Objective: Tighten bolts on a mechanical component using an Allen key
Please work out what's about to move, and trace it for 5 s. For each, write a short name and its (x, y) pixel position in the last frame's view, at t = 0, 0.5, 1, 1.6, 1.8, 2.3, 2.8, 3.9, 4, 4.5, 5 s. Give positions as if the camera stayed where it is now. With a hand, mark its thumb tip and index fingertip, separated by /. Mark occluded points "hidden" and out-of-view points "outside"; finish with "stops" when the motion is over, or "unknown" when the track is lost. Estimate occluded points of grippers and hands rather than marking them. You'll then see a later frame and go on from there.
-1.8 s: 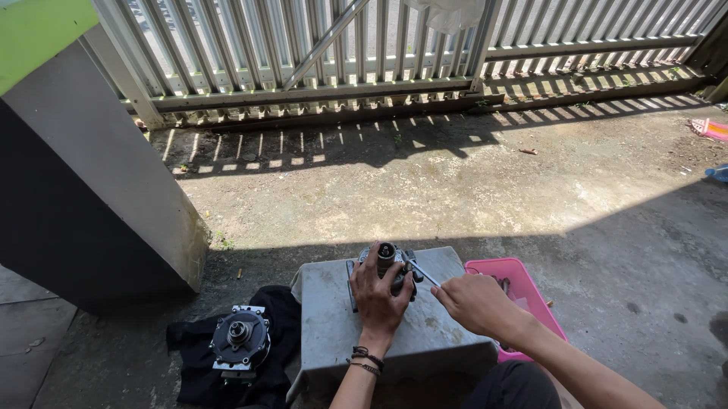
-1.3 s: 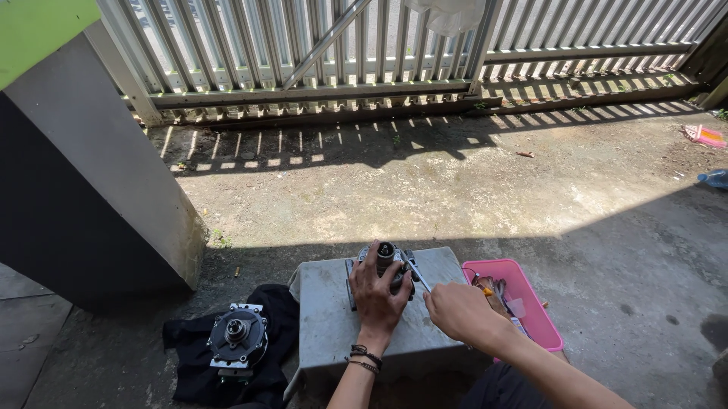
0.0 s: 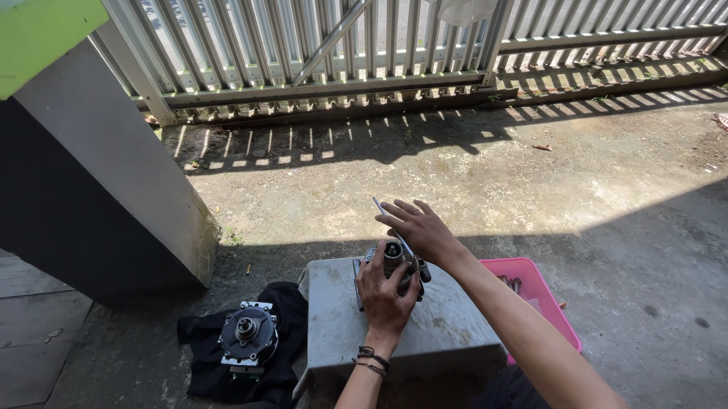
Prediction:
long silver Allen key: (398, 234) (440, 243) (451, 276) (442, 287) (441, 285) (445, 288) (431, 245) (446, 241) (451, 250) (455, 273) (448, 288)
right hand: (387, 236)/(378, 217) (442, 255)/(460, 258) (450, 284)/(483, 299) (440, 293)/(467, 311) (440, 291)/(467, 312) (445, 296)/(469, 313) (445, 241)/(435, 224) (448, 246)/(456, 246) (454, 259)/(472, 264) (464, 286)/(477, 294) (451, 297)/(475, 315)

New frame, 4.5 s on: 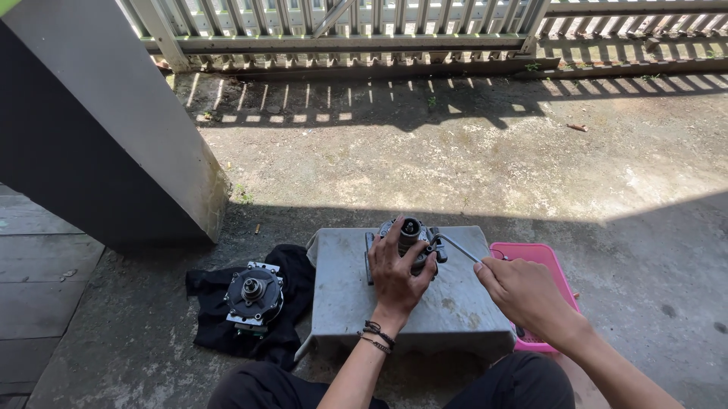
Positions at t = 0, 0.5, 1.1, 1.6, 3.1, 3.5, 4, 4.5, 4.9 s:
long silver Allen key: (470, 256) (462, 271) (450, 276) (444, 223) (463, 268) (454, 272) (456, 231) (406, 211) (423, 207)
right hand: (479, 270)/(491, 279) (463, 281)/(486, 301) (449, 283)/(473, 306) (471, 221)/(447, 193) (464, 278)/(497, 299) (450, 279)/(484, 302) (488, 243)/(482, 212) (407, 222)/(379, 188) (415, 202)/(410, 186)

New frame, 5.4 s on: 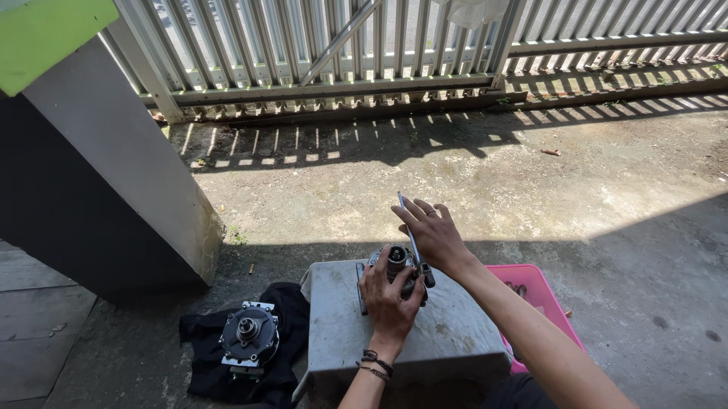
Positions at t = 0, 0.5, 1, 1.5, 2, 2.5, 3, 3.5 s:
long silver Allen key: (411, 234) (441, 232) (448, 297) (440, 302) (440, 305) (459, 287) (414, 234) (409, 233)
right hand: (400, 227)/(396, 206) (443, 249)/(470, 266) (444, 306)/(479, 330) (438, 310)/(465, 330) (436, 313)/(453, 339) (460, 294)/(483, 322) (421, 235)/(400, 211) (393, 228)/(387, 207)

